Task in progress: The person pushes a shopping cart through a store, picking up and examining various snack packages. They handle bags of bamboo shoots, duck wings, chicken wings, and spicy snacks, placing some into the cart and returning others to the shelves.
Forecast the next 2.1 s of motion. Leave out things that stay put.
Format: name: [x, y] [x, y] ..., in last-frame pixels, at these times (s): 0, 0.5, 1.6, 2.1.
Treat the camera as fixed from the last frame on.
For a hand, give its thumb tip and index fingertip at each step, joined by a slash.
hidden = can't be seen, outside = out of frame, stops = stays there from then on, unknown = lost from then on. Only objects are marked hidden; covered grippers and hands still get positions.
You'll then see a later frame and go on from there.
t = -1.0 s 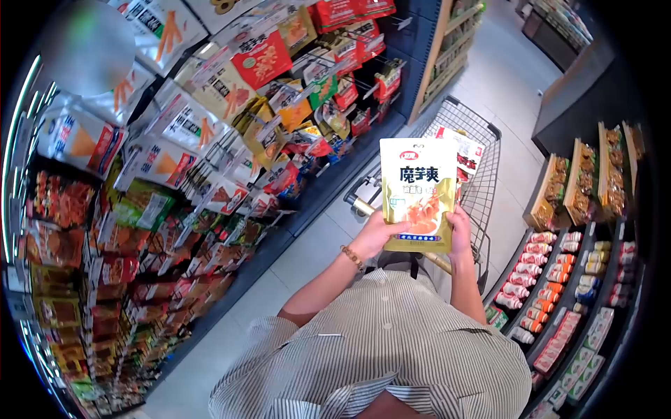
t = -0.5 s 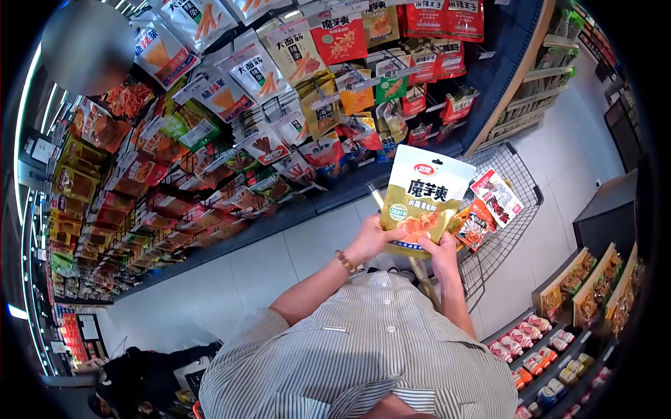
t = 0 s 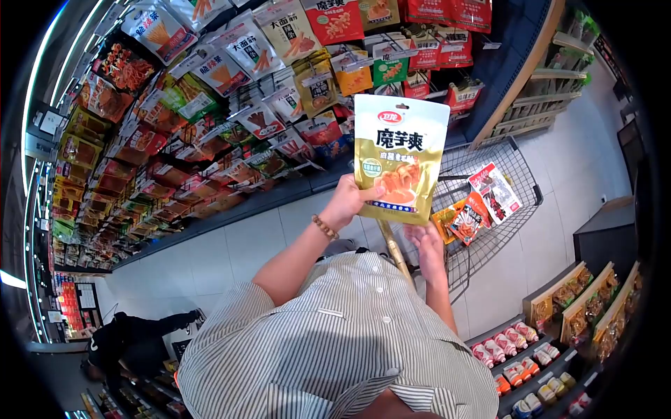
white and gold konjac snack bag: [397, 159] [387, 100] [398, 19] [389, 13]
left hand: [384, 190]/[386, 183] [381, 130]/[381, 124] [392, 41]/[392, 40] [389, 29]/[388, 29]
right hand: [420, 236]/[416, 220] [397, 251]/[402, 243] [433, 245]/[435, 255] [435, 235]/[436, 246]

